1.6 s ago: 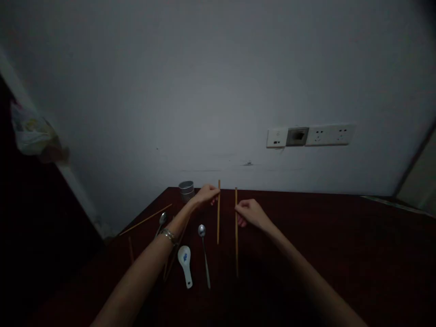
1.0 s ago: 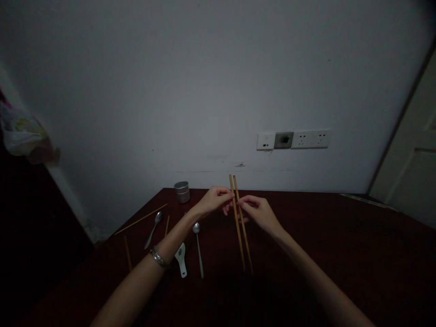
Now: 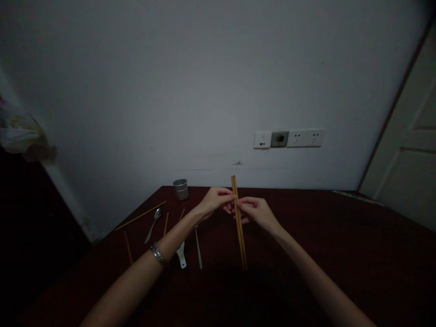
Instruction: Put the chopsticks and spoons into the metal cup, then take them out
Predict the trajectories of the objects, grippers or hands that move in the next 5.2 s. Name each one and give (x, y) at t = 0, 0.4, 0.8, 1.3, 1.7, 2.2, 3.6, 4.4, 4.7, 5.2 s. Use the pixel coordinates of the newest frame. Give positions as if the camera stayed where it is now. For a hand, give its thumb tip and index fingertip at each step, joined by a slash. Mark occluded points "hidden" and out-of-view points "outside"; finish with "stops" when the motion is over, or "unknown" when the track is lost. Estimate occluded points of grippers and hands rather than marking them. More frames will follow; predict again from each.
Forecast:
light wooden chopstick: (238, 223) (238, 226) (247, 243) (253, 251) (252, 251) (252, 254) stops
light wooden chopstick: (240, 223) (240, 226) (250, 243) (256, 251) (255, 252) (254, 255) stops
light wooden chopstick: (165, 233) (165, 233) (165, 233) (165, 233) (165, 233) (165, 233) (165, 233) (159, 240) (158, 242) (156, 204)
reddish brown wooden chopstick: (176, 231) (176, 231) (176, 231) (176, 231) (176, 231) (176, 231) (176, 231) (172, 240) (171, 241) (178, 213)
left hand: (237, 197)/(237, 201) (237, 199)/(236, 203) (250, 206)/(246, 213) (255, 220)/(249, 224) (253, 223)/(247, 228) (251, 227)/(243, 229) (160, 228)/(160, 232) unknown
right hand: (237, 203)/(235, 205) (235, 206)/(235, 208) (244, 218)/(243, 221) (250, 232)/(256, 239) (249, 238)/(254, 245) (249, 241)/(249, 237) (224, 219)/(225, 224) (175, 221)/(178, 218) (175, 221)/(178, 220) (182, 192)/(182, 200)

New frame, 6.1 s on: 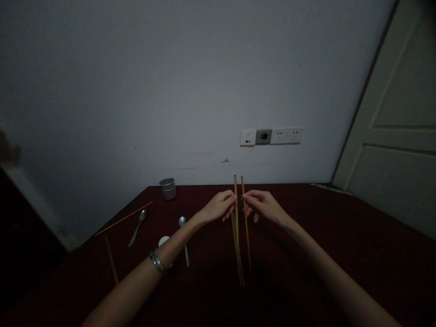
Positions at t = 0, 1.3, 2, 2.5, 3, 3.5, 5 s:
light wooden chopstick: (237, 224) (246, 237) (247, 235) (251, 246) (253, 249) (252, 251) (240, 235)
reddish brown wooden chopstick: (247, 224) (249, 237) (250, 236) (253, 246) (255, 250) (255, 252) (242, 243)
left hand: (238, 196)/(235, 205) (244, 209)/(245, 215) (245, 209)/(243, 215) (246, 219)/(245, 223) (242, 218)/(243, 221) (231, 213)/(235, 214) (192, 206)/(196, 209)
right hand: (244, 196)/(242, 201) (243, 207)/(245, 209) (244, 220)/(246, 224) (247, 228)/(251, 235) (246, 235)/(250, 240) (244, 240)/(252, 240) (241, 217)/(250, 228)

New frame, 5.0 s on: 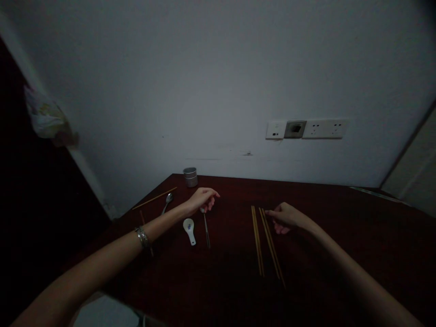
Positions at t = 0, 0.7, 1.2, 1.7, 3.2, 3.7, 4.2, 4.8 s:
reddish brown wooden chopstick: (146, 233) (146, 233) (146, 239) hidden (222, 184) (241, 197) (245, 199) (247, 204)
light wooden chopstick: (155, 198) (155, 198) (147, 201) (156, 199) (254, 185) (249, 198) (248, 199) (250, 203)
left hand: (215, 194)/(218, 197) (139, 218)/(136, 221) (147, 217)/(138, 221) unknown
right hand: (264, 211)/(273, 223) (182, 193)/(182, 194) (164, 191)/(163, 193) (157, 197)/(156, 200) (249, 171)/(248, 177) (244, 187)/(241, 192) stops

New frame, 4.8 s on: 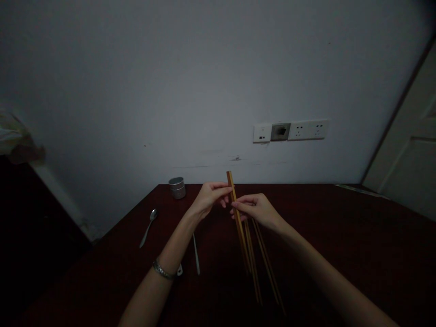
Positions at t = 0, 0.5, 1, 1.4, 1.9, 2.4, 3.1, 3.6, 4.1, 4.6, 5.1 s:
reddish brown wooden chopstick: (269, 263) (269, 263) (269, 263) (269, 263) (269, 263) (269, 263) (269, 263) (269, 263) (293, 268) stops
reddish brown wooden chopstick: (237, 223) (237, 230) (244, 238) (251, 245) (259, 250) (261, 248) (249, 249) (248, 252) (248, 252) (249, 254) (250, 255)
light wooden chopstick: (240, 223) (241, 229) (247, 238) (256, 246) (264, 251) (267, 249) (274, 251) (269, 247) (283, 248) (271, 255) (268, 256)
left hand: (233, 190)/(234, 190) (234, 190)/(235, 195) (240, 195)/(239, 200) (249, 203)/(247, 207) (257, 207)/(254, 210) (258, 203)/(257, 205) (247, 206)/(248, 208) (247, 208)/(248, 211) (247, 209)/(248, 212) (249, 211)/(249, 215) (250, 212)/(251, 215)
right hand: (233, 204)/(230, 207) (232, 207)/(230, 211) (237, 210)/(237, 215) (245, 218)/(245, 222) (252, 220)/(253, 226) (255, 218)/(254, 223) (263, 233)/(267, 236) (259, 231)/(262, 229) (271, 233)/(274, 226) (257, 237)/(266, 240) (256, 237)/(266, 240)

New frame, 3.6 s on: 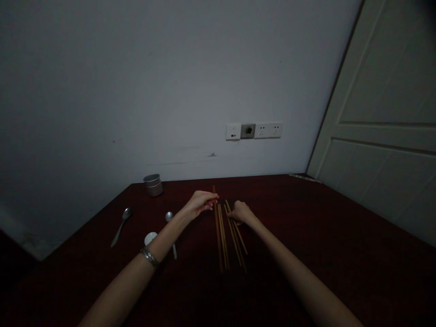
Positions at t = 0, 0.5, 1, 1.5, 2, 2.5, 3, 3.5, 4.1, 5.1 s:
reddish brown wooden chopstick: (236, 238) (254, 240) (255, 241) (255, 241) (256, 242) (260, 235) (258, 239) (257, 239) (256, 238) (249, 235)
reddish brown wooden chopstick: (218, 232) (218, 232) (219, 234) (219, 234) (248, 228) (253, 238) (252, 238) (254, 237) (254, 238) (247, 235)
light wooden chopstick: (237, 228) (248, 227) (238, 233) (236, 234) stops
left hand: (218, 196)/(219, 198) (218, 196)/(219, 199) (219, 198)/(220, 201) (220, 199)/(221, 201) (240, 196)/(240, 201) (245, 213)/(244, 217) (242, 212)/(244, 206) (242, 205)/(243, 200) (225, 206)/(224, 208) (232, 213)/(228, 210)
right hand: (229, 216)/(232, 214) (239, 216)/(241, 211) (228, 220)/(235, 222) (226, 220)/(234, 222) (239, 205)/(239, 210) (249, 217)/(253, 220) (250, 221)/(251, 223) (249, 223)/(252, 221) (248, 223)/(251, 223) (243, 221)/(244, 221)

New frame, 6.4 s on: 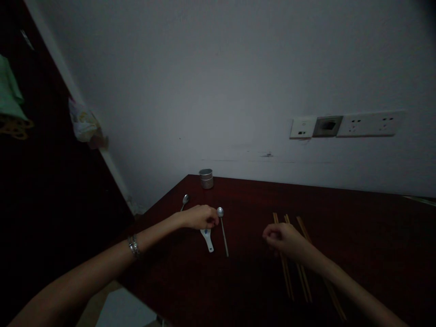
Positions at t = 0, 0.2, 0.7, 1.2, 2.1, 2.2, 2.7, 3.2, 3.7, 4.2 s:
white ceramic soup spoon: (207, 238) (207, 238) (209, 241) (224, 216) (261, 203) (262, 204) (264, 215) stops
left hand: (212, 228)/(218, 228) (203, 246)/(216, 241) (210, 248)/(210, 250) (235, 211)/(232, 213) (269, 185)/(261, 191) (268, 187)/(261, 194) (269, 200)/(263, 206) (266, 202)/(263, 207) (266, 205)/(263, 210) (264, 203)/(260, 209)
right hand: (266, 239)/(265, 243) (260, 244)/(260, 250) (267, 248)/(265, 253) (258, 221)/(255, 223) (263, 193)/(262, 198) (263, 195)/(263, 201) (264, 209)/(268, 213) (264, 210)/(267, 214) (264, 213)/(267, 216) (266, 208)/(271, 214)

